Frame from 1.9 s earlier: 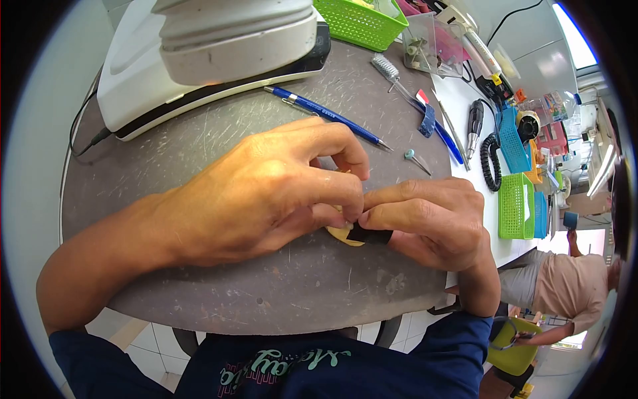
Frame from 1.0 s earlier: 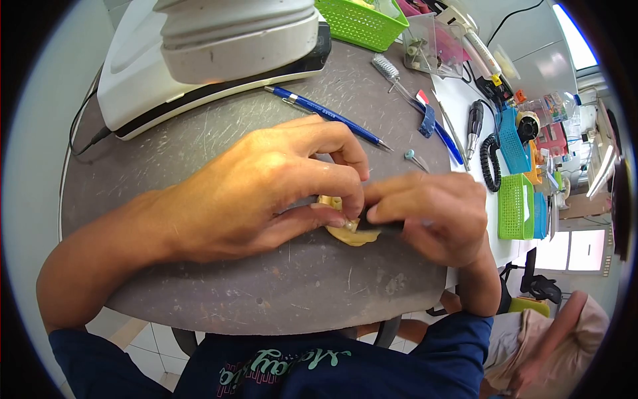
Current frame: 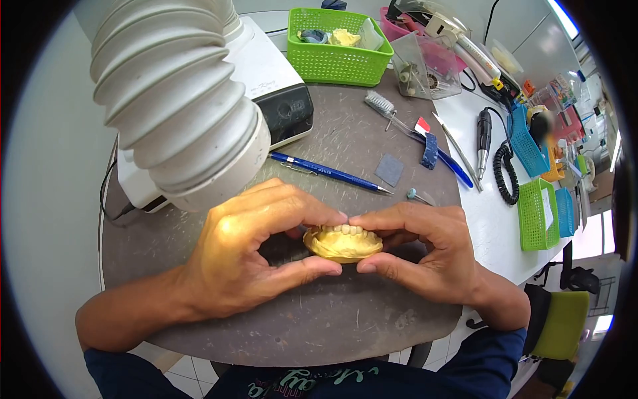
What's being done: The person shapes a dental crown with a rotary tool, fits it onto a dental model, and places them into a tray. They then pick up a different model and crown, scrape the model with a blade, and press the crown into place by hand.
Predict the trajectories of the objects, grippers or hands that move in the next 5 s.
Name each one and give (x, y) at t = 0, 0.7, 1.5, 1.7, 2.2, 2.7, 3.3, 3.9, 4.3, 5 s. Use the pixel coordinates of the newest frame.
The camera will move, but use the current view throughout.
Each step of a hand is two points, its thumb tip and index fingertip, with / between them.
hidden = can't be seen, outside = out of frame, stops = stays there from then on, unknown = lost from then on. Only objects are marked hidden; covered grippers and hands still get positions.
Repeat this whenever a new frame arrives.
yellow dental model: (343, 246) (337, 247) (337, 244) (336, 244) (335, 241) (333, 251) (333, 252) (333, 256) (332, 264) (332, 264)
left hand: (333, 277)/(337, 217) (329, 279)/(324, 218) (331, 277)/(325, 222) (331, 277)/(325, 223) (330, 275)/(324, 220) (329, 285)/(328, 229) (329, 282)/(333, 214) (332, 278)/(325, 224) (337, 255)/(332, 234) (336, 254)/(329, 239)

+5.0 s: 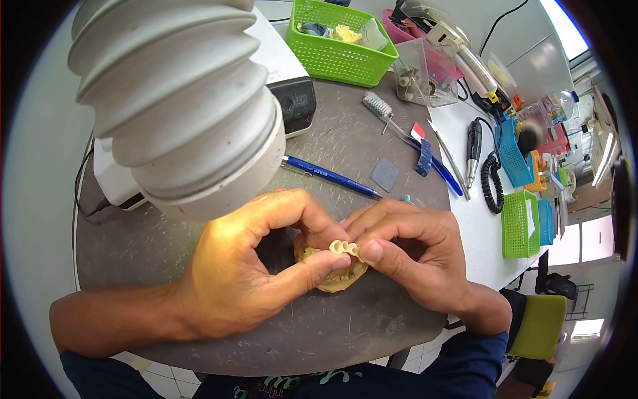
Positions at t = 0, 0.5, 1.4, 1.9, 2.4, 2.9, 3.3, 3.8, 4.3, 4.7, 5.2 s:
yellow dental model: (333, 274) (333, 274) (328, 277) (354, 268) (333, 245) (335, 245) (329, 246) (326, 246) (321, 251) (325, 253) (338, 269)
ivory dental crown bridge: (346, 248) (352, 259) (331, 272) (352, 256) (330, 229) (338, 227) (335, 231) (336, 231) (332, 238) (368, 195) (376, 217)
metal-handled scalpel: (450, 159) (450, 159) (450, 159) (450, 159) (462, 179) (481, 208) (397, 239) (400, 234) (395, 228) (426, 209) (448, 249)
left hand: (336, 264)/(329, 247) (319, 303)/(348, 231) (313, 296)/(343, 249) (314, 287)/(348, 257) (316, 272)/(326, 215) (317, 264)/(322, 220) (323, 270)/(321, 218) (318, 268)/(319, 223) (323, 285)/(321, 208) (321, 287)/(313, 213) (319, 300)/(317, 257)
right hand: (359, 252)/(346, 251) (362, 267)/(366, 251) (355, 274)/(359, 263) (464, 142)/(465, 134) (463, 147)/(458, 142) (465, 203)/(425, 193) (350, 267)/(348, 213) (352, 255)/(343, 219) (347, 236)/(347, 229) (380, 205)/(380, 197) (392, 261)/(400, 209)

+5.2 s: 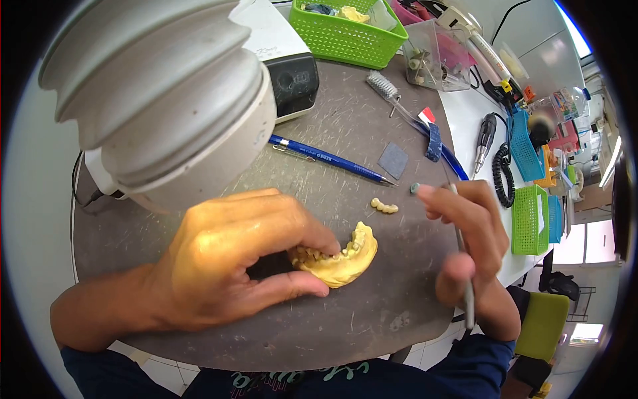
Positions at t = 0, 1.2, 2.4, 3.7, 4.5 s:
metal-handled scalpel: (462, 244) (394, 330) (393, 330) (390, 328) (397, 329)
left hand: (320, 296)/(318, 249) (330, 313)/(320, 280) (333, 308)/(324, 278) stops
right hand: (400, 256)/(411, 198) (358, 316)/(372, 310) (364, 309)/(378, 311) stops

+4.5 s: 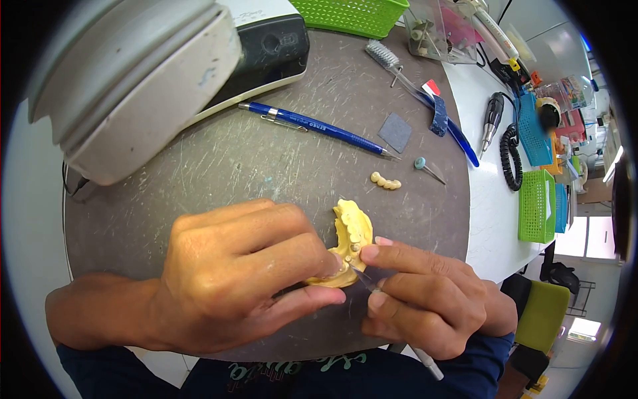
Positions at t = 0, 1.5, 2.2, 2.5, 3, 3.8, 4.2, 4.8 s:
yellow dental model: (348, 251) (350, 246) (349, 231) (335, 216) (347, 224) (349, 242) (343, 233) (340, 225)
ivory dental crown bridge: (385, 182) (385, 182) (385, 182) (385, 182) (397, 176) (351, 233) (354, 215) (345, 204)
metal-handled scalpel: (399, 322) (397, 323) (417, 96) (396, 108) stops
left hand: (328, 297)/(318, 267) (329, 292)/(326, 264) (311, 266)/(328, 243) (298, 247)/(310, 214) (298, 233)/(306, 208) (310, 256)/(318, 226) (301, 250)/(322, 204) (303, 248)/(329, 196)
right hand: (364, 300)/(379, 303) (363, 302)/(380, 301) (440, 146)/(446, 102) (421, 136)/(430, 120) (410, 182)/(407, 165) (375, 235)/(373, 217) (364, 258)/(365, 188) (364, 246)/(367, 196)

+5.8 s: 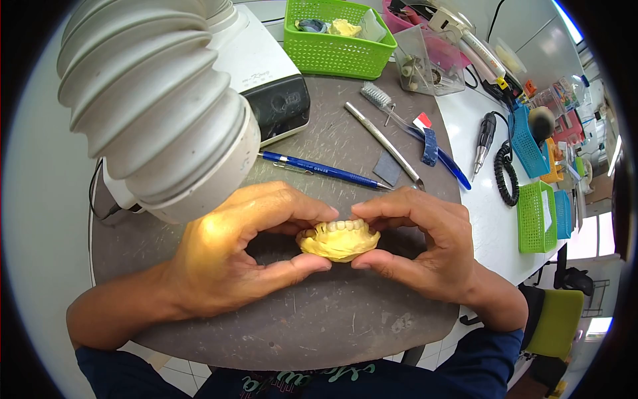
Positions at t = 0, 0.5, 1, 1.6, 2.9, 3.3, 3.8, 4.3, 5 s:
yellow dental model: (339, 243) (338, 245) (339, 249) (340, 266) (335, 265) (332, 258) (338, 258) (342, 233) (329, 225)
ivory dental crown bridge: (345, 225) (344, 227) (346, 231) (351, 249) (353, 250) (349, 245) (348, 243) (358, 222) (352, 248)
left hand: (319, 270)/(329, 211) (323, 274)/(328, 225) (323, 272)/(328, 227) (324, 287)/(332, 246) (322, 287)/(325, 237) (317, 277)/(325, 217) (313, 275)/(340, 223) (320, 249)/(301, 169) (343, 262)/(334, 185)
right hand: (357, 264)/(357, 209) (358, 264)/(358, 217) (357, 265)/(358, 220) (367, 255)/(359, 244) (367, 262)/(350, 239) (365, 271)/(350, 228) (362, 282)/(357, 235) (359, 262)/(367, 221) (357, 255)/(363, 241)

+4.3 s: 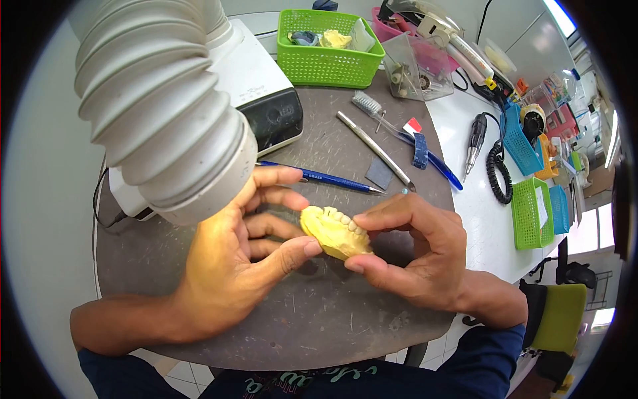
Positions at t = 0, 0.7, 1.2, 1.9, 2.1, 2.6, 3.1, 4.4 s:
yellow dental model: (335, 234) (323, 227) (329, 229) (331, 239) (330, 240) (329, 240) (330, 240) (324, 242)
ivory dental crown bridge: (350, 223) (344, 248) (344, 242) (352, 248) (353, 247) (354, 247) (355, 245) (352, 251)
left hand: (315, 250)/(296, 177) (336, 260)/(327, 190) (333, 263)/(322, 184) (328, 255)/(322, 197) (335, 268)/(324, 204) (340, 273)/(321, 207) (337, 272)/(320, 206) (345, 294)/(311, 208)
right hand: (352, 261)/(358, 223) (349, 254)/(355, 241) (417, 208)/(404, 202) (368, 251)/(370, 229) (358, 267)/(361, 244) (357, 267)/(363, 250) (357, 264)/(363, 249) (364, 261)/(352, 249)

